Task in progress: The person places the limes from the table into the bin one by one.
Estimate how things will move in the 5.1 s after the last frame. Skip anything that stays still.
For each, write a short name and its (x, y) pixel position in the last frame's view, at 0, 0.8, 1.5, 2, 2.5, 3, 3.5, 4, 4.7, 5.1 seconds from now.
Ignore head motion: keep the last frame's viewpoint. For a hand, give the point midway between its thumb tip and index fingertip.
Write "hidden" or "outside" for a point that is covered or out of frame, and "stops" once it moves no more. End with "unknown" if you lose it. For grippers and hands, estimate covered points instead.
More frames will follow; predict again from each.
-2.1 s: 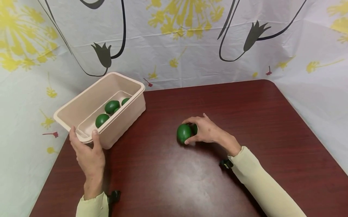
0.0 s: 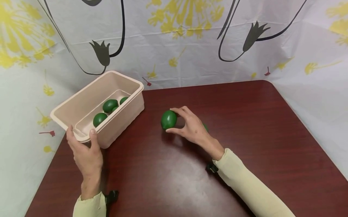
green lime: (169, 120) (158, 119) (154, 117) (150, 115) (145, 113) (142, 111) (137, 111) (134, 110) (129, 109) (129, 107)
right hand: (171, 121) (161, 120) (157, 118) (153, 115) (148, 113) (145, 112) (141, 111) (137, 111) (132, 110) (132, 108)

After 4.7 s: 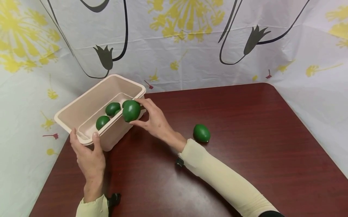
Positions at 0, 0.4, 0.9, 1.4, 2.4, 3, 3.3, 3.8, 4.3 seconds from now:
green lime: (132, 112) (131, 110) (128, 108) (123, 108) (115, 107) hidden hidden hidden hidden
right hand: (135, 112) (134, 111) (131, 109) (127, 108) (119, 107) (119, 106) (121, 108) (132, 108) (146, 109)

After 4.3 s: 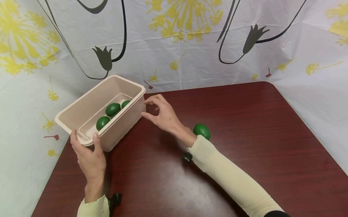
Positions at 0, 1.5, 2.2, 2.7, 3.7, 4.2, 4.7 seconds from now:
right hand: (146, 109) (174, 120) (186, 122) (193, 124) (201, 129) (203, 134) (203, 133)

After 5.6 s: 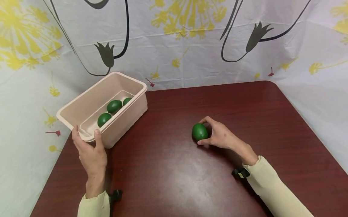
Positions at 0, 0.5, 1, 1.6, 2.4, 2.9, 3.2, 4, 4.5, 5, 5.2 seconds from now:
green lime: (200, 133) (198, 132) (194, 130) (188, 127) (177, 125) (172, 124) (170, 121) (164, 117) (161, 116) (158, 114) (158, 113)
right hand: (202, 134) (199, 134) (195, 131) (189, 128) (178, 126) (173, 124) (171, 122) (166, 118) (163, 117) (160, 115) (160, 114)

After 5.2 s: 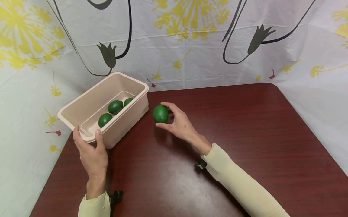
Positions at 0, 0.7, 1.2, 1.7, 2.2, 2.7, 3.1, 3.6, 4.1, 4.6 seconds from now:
green lime: (160, 114) (158, 109) (156, 105) (152, 103) (149, 101) (146, 99) (145, 97) (143, 96) (141, 94) (139, 93)
right hand: (162, 115) (159, 109) (157, 106) (154, 104) (151, 102) (149, 100) (148, 98) (147, 96) (146, 95) (145, 94)

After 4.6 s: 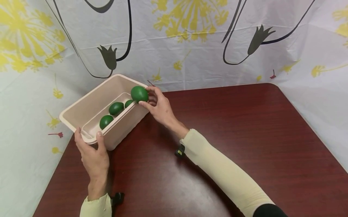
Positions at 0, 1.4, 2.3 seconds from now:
green lime: (140, 95) (118, 114) (118, 114)
right hand: (145, 96) (144, 94) (162, 102)

